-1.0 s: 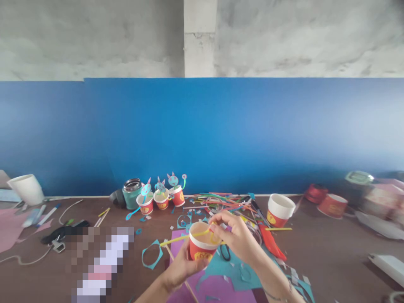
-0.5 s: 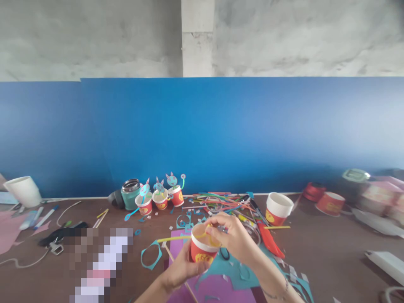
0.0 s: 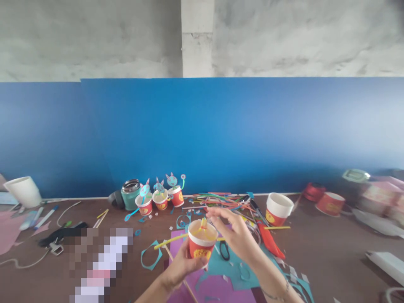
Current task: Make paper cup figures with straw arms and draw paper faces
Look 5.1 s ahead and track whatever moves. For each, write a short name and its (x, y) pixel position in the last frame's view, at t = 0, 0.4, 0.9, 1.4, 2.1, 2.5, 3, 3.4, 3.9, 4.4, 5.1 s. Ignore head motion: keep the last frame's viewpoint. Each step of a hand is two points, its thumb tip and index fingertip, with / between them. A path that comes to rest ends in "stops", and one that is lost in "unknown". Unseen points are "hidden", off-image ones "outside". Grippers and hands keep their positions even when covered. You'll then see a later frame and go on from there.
red paper cup with yellow straw arms: (202, 242) (193, 234) (202, 226) (199, 241) (199, 250) (205, 250) (203, 250) (200, 252) (204, 254) (203, 246) (206, 258)
left hand: (208, 259)/(208, 239) (198, 241)/(199, 227) (187, 228)/(186, 216) (186, 213)/(193, 211) (202, 220)/(203, 211) (198, 221)/(205, 213) (193, 216)/(195, 231) (194, 209)/(192, 227) (205, 219)/(206, 233) (204, 219)/(208, 228) (197, 219)/(204, 215)
right hand: (212, 218)/(206, 212) (216, 218)/(213, 215) (200, 223)/(199, 214) (199, 237)/(197, 214) (203, 227)/(207, 241) (204, 227)/(214, 238) (202, 223)/(203, 234) (201, 224)/(199, 233) (202, 226)/(211, 238) (214, 212)/(208, 223) (207, 228)/(219, 239)

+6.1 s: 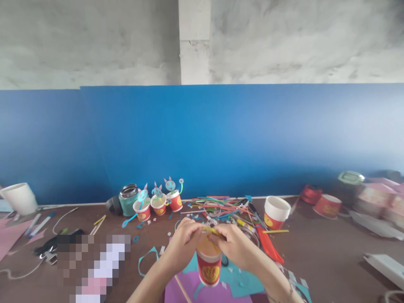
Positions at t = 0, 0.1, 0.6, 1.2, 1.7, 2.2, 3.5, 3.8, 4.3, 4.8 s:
red paper cup with yellow straw arms: (209, 264) (208, 264) (205, 252) (203, 257) (202, 242) (201, 231) (182, 225) (178, 224) stops
black-handled scissors: (222, 256) (222, 256) (222, 256) (222, 256) (222, 256) (222, 256) (226, 247) (232, 240) hidden hidden
left hand: (203, 228)/(209, 239) (204, 229)/(211, 237) (199, 220)/(203, 226) (205, 229)/(209, 239) (194, 215)/(197, 210) (204, 230)/(190, 203) unknown
right hand: (211, 236)/(220, 247) (210, 235)/(219, 247) (213, 221)/(215, 235) (214, 233)/(220, 246) (201, 252)/(198, 230) (200, 240)/(198, 222) (229, 259)/(225, 238) (236, 249)/(233, 238) (219, 230)/(212, 216) (217, 215)/(216, 209)

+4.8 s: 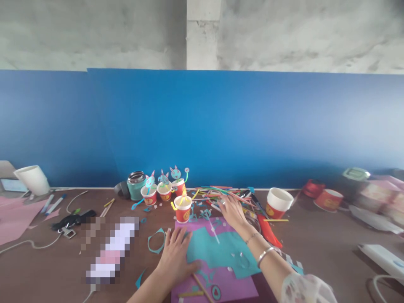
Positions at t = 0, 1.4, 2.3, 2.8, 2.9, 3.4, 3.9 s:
white marker with red end: hidden (219, 210) (214, 207) (211, 201) (211, 200) (207, 234) hidden
left hand: (199, 266)/(193, 236) (187, 262)/(190, 228) (192, 255)/(193, 230) (193, 256)/(196, 236) stops
right hand: (221, 203)/(219, 197) (198, 252)/(190, 232) (219, 210)/(215, 211) (214, 208)/(211, 204) (212, 205)/(209, 203) (213, 244)/(207, 245) unknown

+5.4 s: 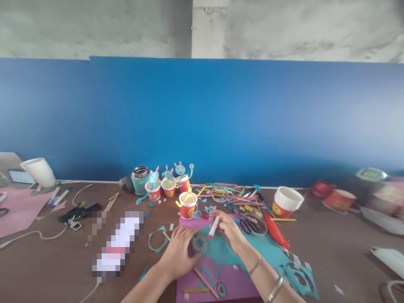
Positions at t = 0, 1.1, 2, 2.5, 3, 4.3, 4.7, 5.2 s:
white marker with red end: (214, 226) (216, 232) (217, 232) (221, 209) (197, 212) (189, 223) (187, 226) (189, 222)
left hand: (199, 254)/(202, 230) (199, 255)/(203, 232) (218, 274)/(209, 241) (219, 273)/(209, 241) (217, 265)/(208, 238) (208, 264)/(210, 241) (209, 266)/(211, 241) (211, 263)/(209, 240)
right hand: (220, 228)/(211, 214) (220, 230)/(212, 219) (220, 230)/(212, 219) (213, 211)/(211, 218) (192, 217)/(192, 223) (186, 223)/(194, 231) (185, 225)/(192, 233) (187, 222)/(194, 229)

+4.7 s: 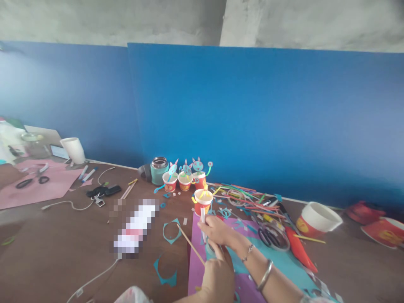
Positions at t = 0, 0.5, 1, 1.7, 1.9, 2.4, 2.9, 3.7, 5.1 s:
white marker with red end: (203, 225) (206, 221) (210, 220) (224, 222) (226, 225) (234, 234) (242, 250) (238, 275) (242, 261)
left hand: (219, 268)/(223, 243) (222, 266)/(221, 243) (217, 262)/(219, 242) (213, 260)/(220, 241) (211, 260)/(218, 242) (211, 260)/(220, 241) (210, 257)/(221, 244) (206, 256)/(220, 253) (205, 252)/(221, 250)
right hand: (199, 223)/(206, 232) (202, 220)/(209, 229) (206, 218)/(211, 227) (217, 220)/(219, 227) (219, 221)/(221, 230) (226, 230)/(228, 240) (231, 244)/(232, 253) (226, 266)/(226, 273) (232, 259)/(231, 264)

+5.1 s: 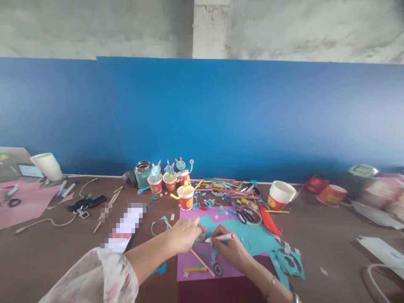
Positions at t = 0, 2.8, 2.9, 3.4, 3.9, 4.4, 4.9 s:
small clear tape roll: (200, 233) (201, 238) (201, 238) (200, 236) (200, 233) (213, 237) (216, 242)
white marker with red end: (222, 238) (181, 216) (181, 216) (186, 211) (225, 213) stops
left hand: (190, 237)/(204, 234) (212, 253)/(216, 248) (212, 252)/(216, 245) (214, 250)/(214, 233) (196, 238)/(205, 232) (212, 246)/(214, 222) (215, 253)/(220, 228)
right hand: (214, 238)/(213, 243) (180, 221)/(184, 227) (180, 220)/(184, 226) (185, 212)/(189, 218) (221, 208)/(216, 214) (227, 208)/(221, 212) (225, 209)/(220, 214)

